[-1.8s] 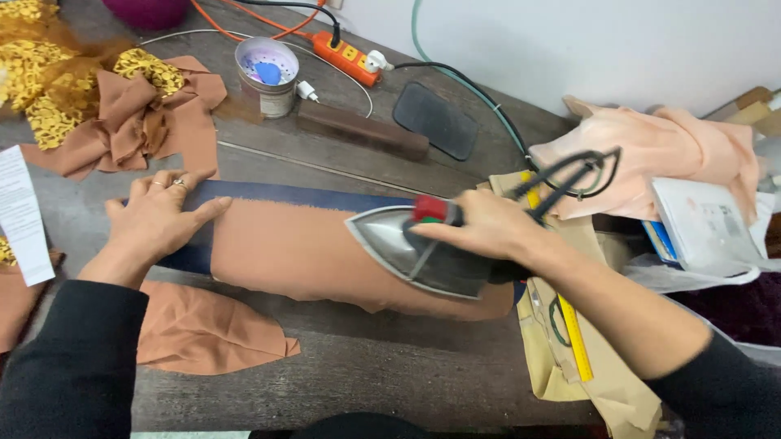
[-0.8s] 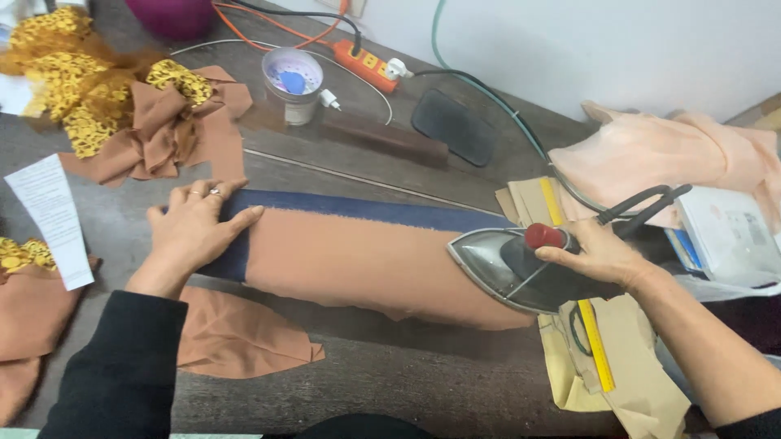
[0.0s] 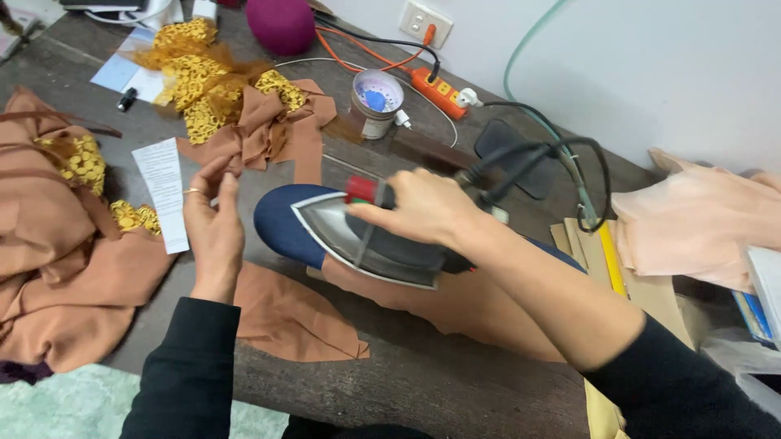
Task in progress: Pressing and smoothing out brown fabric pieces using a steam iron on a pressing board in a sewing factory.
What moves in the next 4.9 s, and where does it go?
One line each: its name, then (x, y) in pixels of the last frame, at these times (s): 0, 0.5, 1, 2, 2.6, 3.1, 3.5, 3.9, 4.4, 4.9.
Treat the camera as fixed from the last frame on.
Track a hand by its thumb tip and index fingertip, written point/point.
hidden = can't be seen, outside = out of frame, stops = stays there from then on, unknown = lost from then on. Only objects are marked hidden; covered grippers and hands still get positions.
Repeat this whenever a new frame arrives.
steam iron with red knob: (384, 234) (358, 235) (475, 266) (605, 310) (440, 247) (410, 248) (571, 288) (647, 300) (574, 186) (538, 166)
left hand: (232, 178)/(229, 158) (192, 199)/(193, 185) (320, 185)/(320, 168) (310, 168)/(310, 170) (192, 191)/(206, 186) (240, 187)/(252, 180) (393, 191)/(394, 179) (516, 216)/(529, 186) (348, 229)/(351, 202) (258, 233)/(261, 212)
right hand: (350, 208)/(398, 221) (319, 204)/(375, 216) (454, 233)/(508, 249) (594, 289)/(646, 302) (415, 217)/(467, 227) (391, 218)/(408, 224) (554, 245)/(583, 272) (644, 243)/(668, 260) (568, 150)/(588, 177) (554, 144)/(563, 152)

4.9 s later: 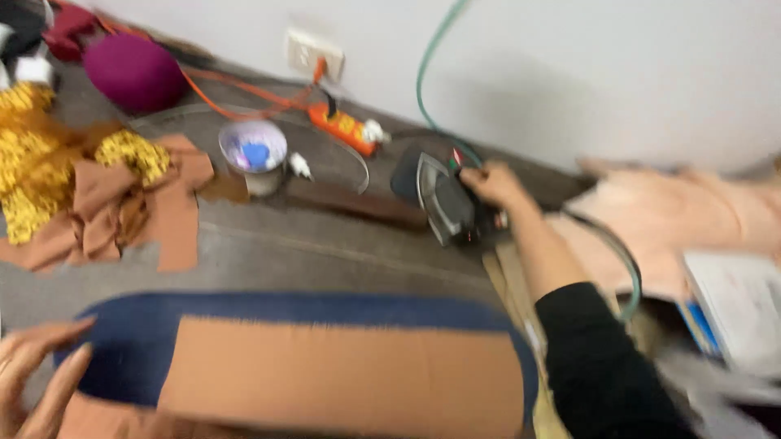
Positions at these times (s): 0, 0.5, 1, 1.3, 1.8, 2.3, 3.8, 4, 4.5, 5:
steam iron with red knob: (454, 198) (456, 201) (456, 201) (456, 201) (456, 195) (557, 309) (236, 395) (206, 389) (402, 397) (557, 409)
long brown fabric panel: (342, 378) (342, 371) (337, 373) (324, 389) stops
left hand: (87, 356)/(92, 327) (190, 310)/(191, 308) (191, 318)/(185, 314) (190, 315)/(186, 284) (189, 329)/(183, 296) (186, 323)/(182, 296) (86, 291)/(143, 263) (97, 286)/(141, 260) (245, 326)/(242, 274) (322, 368)/(320, 302)
right hand: (465, 173)/(479, 177) (510, 340)/(512, 335) (498, 346)/(505, 346) (501, 225)/(513, 215) (448, 168)/(459, 186) (561, 260)/(588, 304) (155, 412)/(266, 382) (109, 411)/(213, 351) (357, 388)/(416, 380) (538, 356)/(582, 389)

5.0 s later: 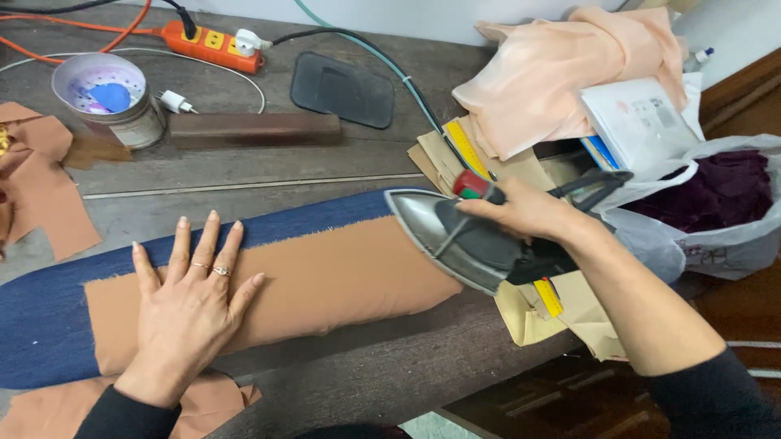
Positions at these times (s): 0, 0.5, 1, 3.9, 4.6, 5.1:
steam iron with red knob: (476, 240) (442, 244) (283, 278) (359, 101) stops
long brown fabric panel: (287, 287) (287, 287) (287, 287) (287, 287) (300, 296) (286, 294)
left hand: (262, 282)/(237, 223) (125, 267)/(92, 226) outside/(9, 230) (77, 303)/(69, 294) (104, 292)/(80, 292) (85, 297)/(68, 302)
right hand: (455, 206)/(495, 219) (435, 237)/(479, 228) (242, 288)/(311, 263) (443, 210)/(442, 213) (433, 220)/(438, 218) (442, 213)/(448, 215)

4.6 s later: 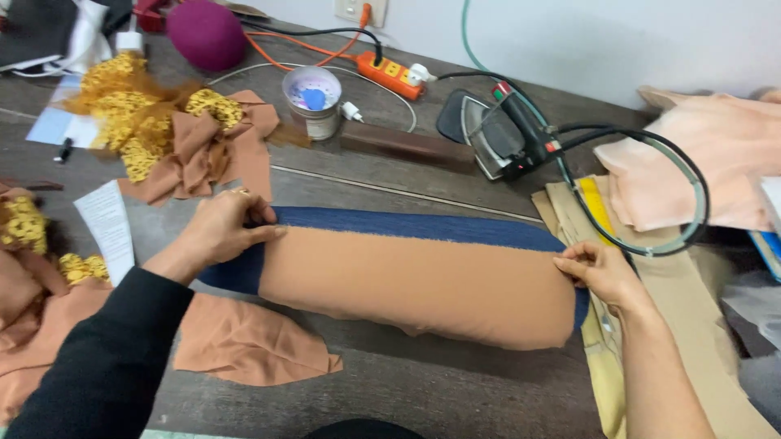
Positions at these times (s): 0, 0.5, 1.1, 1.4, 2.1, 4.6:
steam iron with red knob: (504, 132) (504, 132) (504, 132) (504, 132) (504, 132) (624, 228)
long brown fabric panel: (417, 287) (401, 280) (430, 271) (436, 272) (410, 274) (371, 295)
left hand: (283, 231)/(268, 226) (274, 229)/(263, 229) (275, 197)/(276, 194) (283, 201)/(279, 200) (282, 208)/(281, 198) (295, 266)/(284, 218)
right hand: (556, 261)/(562, 261) (571, 256)/(577, 259) (563, 235)/(571, 236) (560, 232)/(568, 234) (552, 235)/(561, 231) (644, 179)/(655, 214)

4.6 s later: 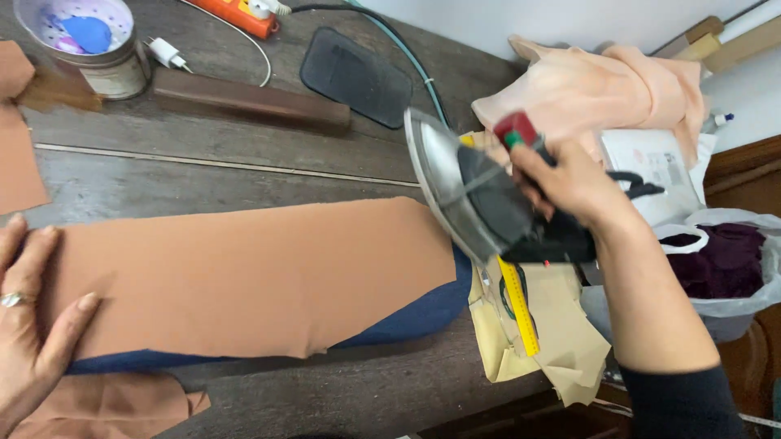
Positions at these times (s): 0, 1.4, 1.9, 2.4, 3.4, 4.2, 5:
steam iron with red knob: (494, 195) (212, 299) (59, 326) (225, 307) (225, 332) (464, 280) (319, 281)
left hand: (85, 301)/(46, 234) outside outside outside (14, 292)/outside (37, 286)/(5, 219) outside
right hand: (511, 146)/(521, 184) (134, 300)/(234, 275) outside/(71, 275) (190, 289)/(255, 274) (192, 370)/(263, 305) (474, 272)/(493, 271) (309, 269)/(350, 258)

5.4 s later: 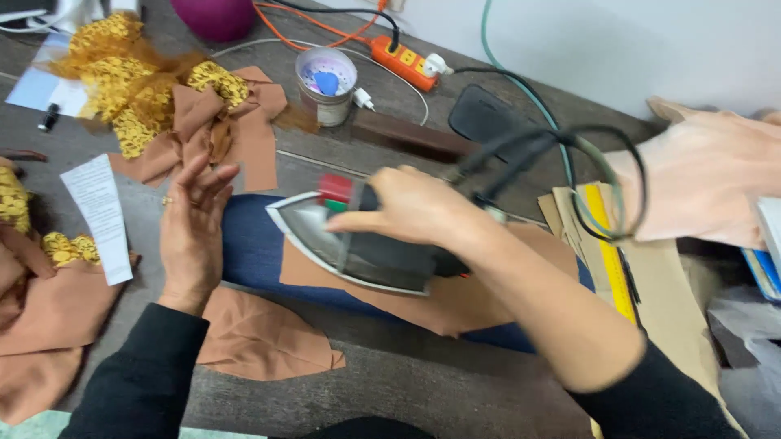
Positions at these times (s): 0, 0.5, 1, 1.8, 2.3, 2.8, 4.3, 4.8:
steam iron with red knob: (366, 241) (383, 274) (573, 275) (583, 196) (512, 130) (523, 128) stops
long brown fabric panel: (433, 302) (433, 302) (433, 302) (433, 302) (433, 302) (447, 249) (402, 263) (402, 263)
left hand: (174, 188)/(205, 156) (223, 202)/(242, 176) (368, 248)/(369, 195) unknown
right hand: (330, 228)/(382, 224) (346, 277)/(413, 257) (555, 250)/(584, 260) (574, 162)/(596, 180) (501, 108)/(519, 128) (560, 232)/(537, 248) (559, 133)/(570, 124) (513, 105)/(528, 123)

